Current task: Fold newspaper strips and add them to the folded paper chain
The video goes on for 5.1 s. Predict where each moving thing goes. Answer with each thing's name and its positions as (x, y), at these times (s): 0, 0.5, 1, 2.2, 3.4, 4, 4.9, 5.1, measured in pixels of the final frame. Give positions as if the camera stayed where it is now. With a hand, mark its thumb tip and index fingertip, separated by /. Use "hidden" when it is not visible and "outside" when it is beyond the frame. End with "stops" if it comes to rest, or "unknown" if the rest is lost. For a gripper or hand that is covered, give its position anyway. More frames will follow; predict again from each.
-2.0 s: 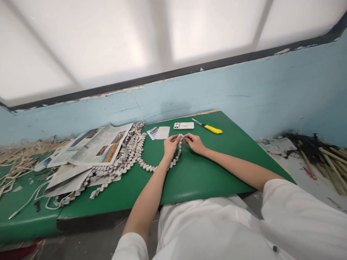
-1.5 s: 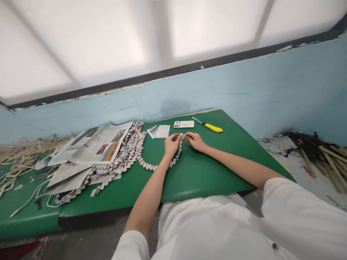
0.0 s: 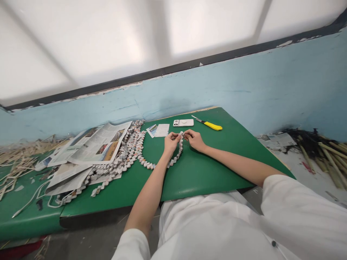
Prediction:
left hand: (183, 135)/(178, 136) (184, 133)/(180, 133) (185, 134)/(182, 130) (185, 135)/(181, 136) (182, 133)/(179, 136) (182, 133)/(179, 136) (182, 134)/(181, 134) (182, 135)/(183, 135)

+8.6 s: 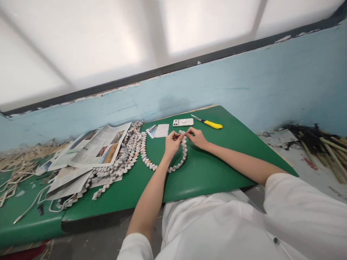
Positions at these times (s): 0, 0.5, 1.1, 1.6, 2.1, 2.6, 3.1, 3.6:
right hand: (184, 133)/(187, 136) (184, 134)/(181, 133) (184, 134)/(185, 138) (184, 133)/(186, 138) (182, 135)/(188, 140) (183, 134)/(188, 141) (183, 135)/(188, 141) (182, 137)/(179, 136)

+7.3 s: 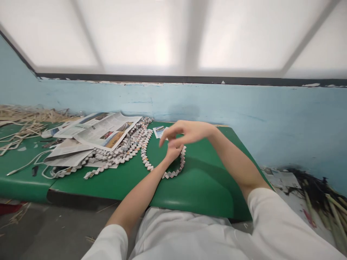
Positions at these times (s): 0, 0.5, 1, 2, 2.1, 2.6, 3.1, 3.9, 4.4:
folded paper chain: hidden (168, 175) (167, 176) (167, 176) (167, 176) (168, 176) (164, 174) (150, 168) (149, 167)
pale newspaper piece: hidden (166, 134) (163, 133) (156, 132) (156, 132) (156, 130) (177, 130) (188, 145) (189, 146)
newspaper piece with photo: (159, 133) (159, 133) (159, 133) (153, 135) (153, 136) (154, 132) (174, 130) (188, 149) (192, 155)
right hand: (175, 158)/(170, 154) (170, 141)/(167, 134) (166, 131)/(165, 129) (161, 139)/(158, 133) (162, 139)/(159, 134) (160, 136)/(159, 134) (182, 135)/(178, 130) (190, 149)/(187, 147) (193, 145)/(197, 154)

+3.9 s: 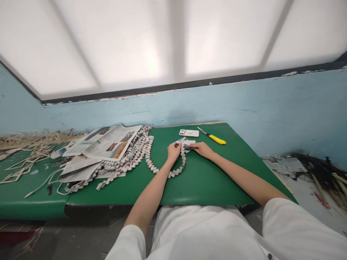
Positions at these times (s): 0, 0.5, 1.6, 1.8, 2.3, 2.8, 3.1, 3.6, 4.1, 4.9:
newspaper piece with photo: (188, 147) (193, 152) stops
left hand: (181, 144)/(181, 145) (175, 140)/(175, 141) (186, 145)/(186, 143) (182, 146)/(184, 146) (188, 146)/(186, 143) stops
right hand: (191, 148)/(187, 147) (192, 144)/(197, 152) (195, 142)/(195, 141) (197, 143)/(198, 142) (198, 137)/(194, 139) (192, 142)/(194, 147) (193, 140)/(194, 146) (193, 140)/(194, 148) stops

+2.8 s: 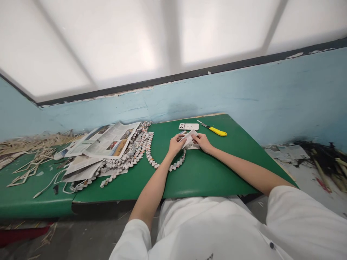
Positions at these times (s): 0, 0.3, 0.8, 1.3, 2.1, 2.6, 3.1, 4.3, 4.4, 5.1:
left hand: (187, 139)/(185, 137) (187, 140)/(186, 137) (187, 140)/(185, 136) (187, 139)/(185, 137) (188, 140)/(186, 137) (187, 138)/(187, 140) (188, 137)/(189, 139) (180, 133)/(182, 138) (181, 134)/(183, 138) (184, 137)/(183, 135)
right hand: (192, 135)/(194, 140) (193, 134)/(194, 140) (192, 134)/(194, 141) (193, 133)/(194, 142) (194, 132)/(194, 143) (193, 133)/(195, 143) (191, 134)/(191, 140) (194, 131)/(193, 134) stops

